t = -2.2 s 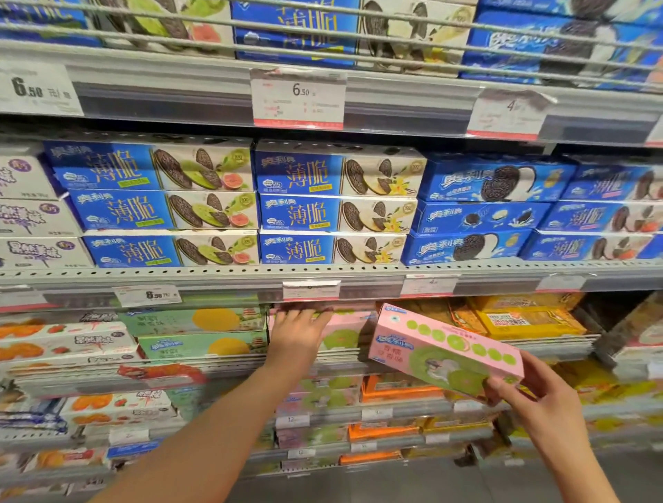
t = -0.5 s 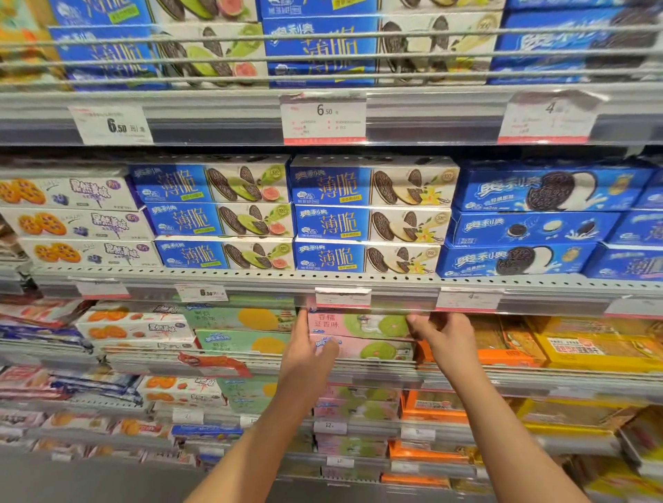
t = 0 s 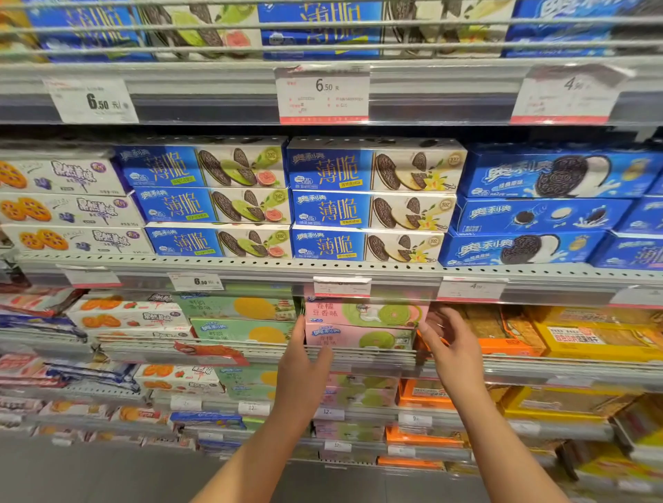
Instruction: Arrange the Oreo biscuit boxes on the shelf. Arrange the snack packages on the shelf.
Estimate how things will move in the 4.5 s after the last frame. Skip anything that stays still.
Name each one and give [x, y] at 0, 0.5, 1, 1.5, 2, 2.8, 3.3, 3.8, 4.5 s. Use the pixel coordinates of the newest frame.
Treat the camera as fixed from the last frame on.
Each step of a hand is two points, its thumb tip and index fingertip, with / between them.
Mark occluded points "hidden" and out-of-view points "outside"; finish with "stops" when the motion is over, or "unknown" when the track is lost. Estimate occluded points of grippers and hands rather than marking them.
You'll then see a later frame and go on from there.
left hand: [326, 347]/[311, 312] [329, 339]/[313, 308] [266, 353]/[254, 317] [110, 327]/[105, 302] [104, 334]/[115, 304] [113, 326]/[124, 304] [58, 332]/[67, 310] outside outside
right hand: [420, 327]/[428, 312] [417, 320]/[416, 315] [372, 351]/[369, 330] [243, 338]/[236, 288] [233, 332]/[230, 280] [236, 336]/[230, 280] [225, 332]/[226, 272] [208, 328]/[223, 277] outside

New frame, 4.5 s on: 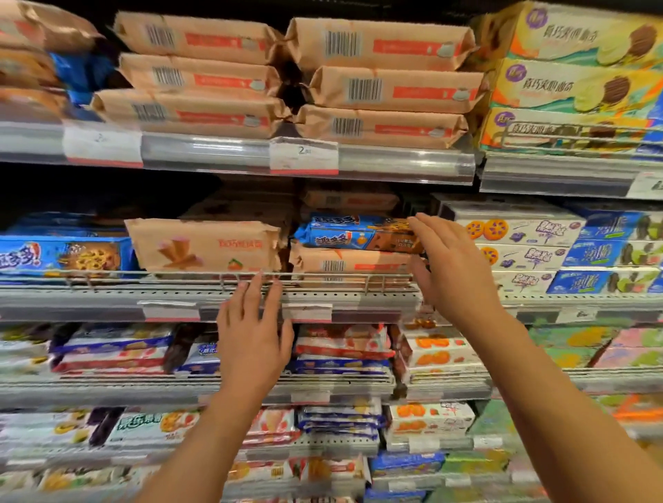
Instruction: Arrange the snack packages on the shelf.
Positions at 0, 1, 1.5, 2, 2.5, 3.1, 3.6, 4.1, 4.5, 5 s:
blue Chips Ahoy cookie pack: [360, 233] [334, 268] [171, 326] outside outside outside outside [24, 53] outside outside
tan wafer roll pack: [41, 26] [41, 26] [41, 26] [41, 26] [10, 38] outside outside outside outside outside
left hand: [284, 318]/[271, 285] [234, 308]/[251, 300] [38, 377]/[30, 359] outside outside outside outside outside [7, 20]/outside outside/[14, 3]
right hand: [418, 260]/[417, 221] [401, 280]/[407, 273] [242, 348]/[230, 330] outside outside outside outside outside outside outside

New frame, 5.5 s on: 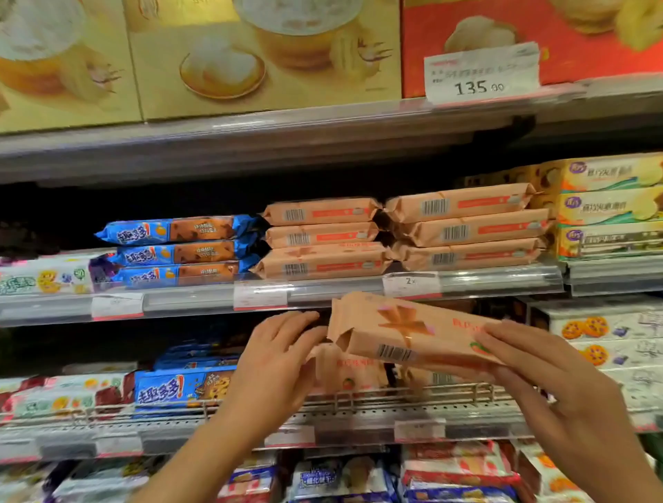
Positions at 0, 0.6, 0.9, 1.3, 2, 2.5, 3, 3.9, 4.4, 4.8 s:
tan wafer roll pack: [416, 334] [454, 348] [453, 346] [453, 343] stops
red and white strawberry wafer pack: [456, 458] [456, 458] [456, 458] [456, 458] [456, 458] [447, 462] [415, 484] outside outside [179, 499]
dark blue wafer pack: [225, 466] [225, 466] [225, 466] [225, 466] [225, 466] [225, 466] [225, 466] [225, 466] [213, 468] [296, 478]
left hand: [312, 364]/[323, 330] [351, 395]/[353, 354] [351, 392]/[353, 352] [349, 392]/[352, 353] [383, 437]/[378, 397] [373, 472]/[366, 419] [354, 485]/[339, 446] outside outside outside/[166, 481]
right hand: [501, 368]/[478, 335] [508, 354]/[492, 336] [455, 370]/[447, 339] [448, 373]/[447, 338] [498, 456]/[488, 447] [440, 476]/[448, 447] outside/[438, 489] [253, 491]/[255, 479] [236, 474]/[247, 485] outside/[322, 487]

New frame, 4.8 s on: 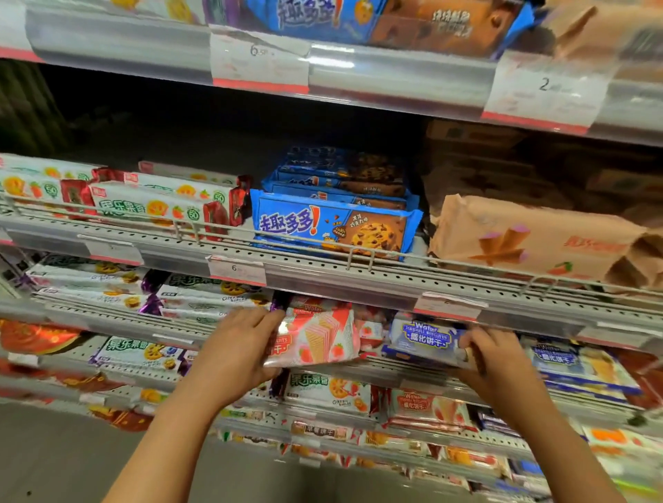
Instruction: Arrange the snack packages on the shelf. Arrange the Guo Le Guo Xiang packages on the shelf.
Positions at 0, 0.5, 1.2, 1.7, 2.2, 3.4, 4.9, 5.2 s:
red and white strawberry wafer pack: [311, 336] [357, 323] [336, 316] [325, 312] stops
dark blue wafer pack: [430, 340] [539, 376] [571, 368] [582, 361] [580, 356] [625, 386] hidden hidden
left hand: [282, 374]/[284, 312] [337, 342]/[335, 305] [366, 353]/[357, 321] [451, 344]/[453, 299] [441, 338]/[445, 291] [230, 332]/[222, 279] [80, 226]/[98, 212] [79, 228]/[98, 208]
right hand: [453, 382]/[461, 355] [554, 427]/[575, 402] [584, 417]/[601, 391] [603, 387]/[610, 351] [597, 371]/[594, 343] [460, 332]/[490, 276] outside outside

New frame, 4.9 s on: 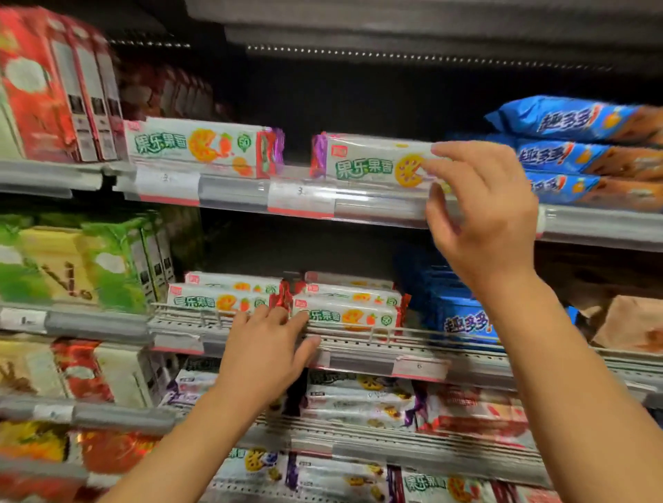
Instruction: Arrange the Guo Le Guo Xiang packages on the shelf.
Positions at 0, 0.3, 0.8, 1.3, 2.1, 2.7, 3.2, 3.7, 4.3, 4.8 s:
white and purple Guo Le Guo Xiang pack: [388, 166] [384, 167] [381, 161] [390, 125] [368, 111] [203, 136] [149, 139] [166, 143] [184, 148] [170, 146]
white and red Guo Le Guo Xiang pack: [197, 146] [197, 146] [197, 146] [198, 149] [177, 81] [7, 12] [54, 57] [242, 95] [410, 146] [421, 140]
left hand: [314, 337]/[301, 322] [312, 339]/[301, 318] [308, 337]/[298, 317] [210, 154]/[215, 119] [128, 64]/[138, 50] outside outside [209, 90]/[213, 77] [270, 123]/[280, 149] [283, 111]/[297, 108]
right hand: [442, 180]/[437, 157] [408, 168]/[423, 149] [419, 155]/[422, 159] [442, 113]/[443, 112] [419, 105]/[423, 100] [236, 143]/[225, 120] [158, 116]/[178, 118] [233, 93]/[244, 33] [467, 136]/[491, 96] [480, 137]/[503, 96]

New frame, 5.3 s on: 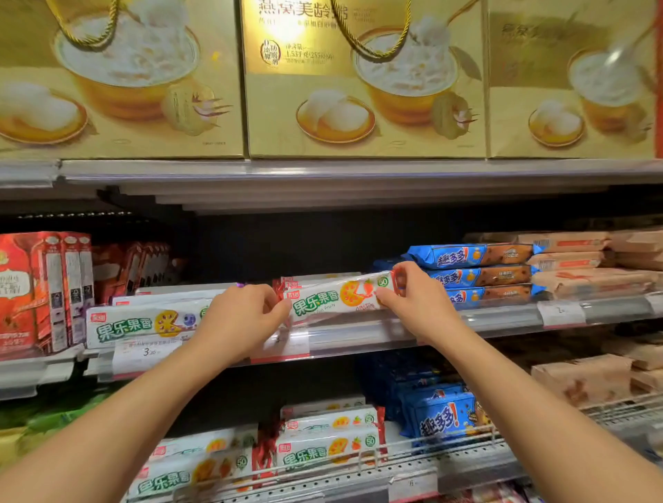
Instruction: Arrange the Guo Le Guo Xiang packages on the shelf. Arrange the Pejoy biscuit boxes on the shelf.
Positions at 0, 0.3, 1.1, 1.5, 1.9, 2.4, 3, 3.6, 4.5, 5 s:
left hand: [289, 299]/[278, 306] [289, 303]/[279, 289] [297, 297]/[286, 309] [299, 295]/[285, 288] [298, 296]/[285, 290] [298, 297]/[283, 281] [167, 410]/[167, 375] outside outside outside
right hand: [378, 288]/[393, 269] [371, 293]/[383, 282] [356, 267]/[366, 287] [320, 267]/[327, 258] [312, 279]/[329, 290] [310, 257]/[325, 267] [228, 419]/[221, 370] [183, 412]/[205, 358] outside outside

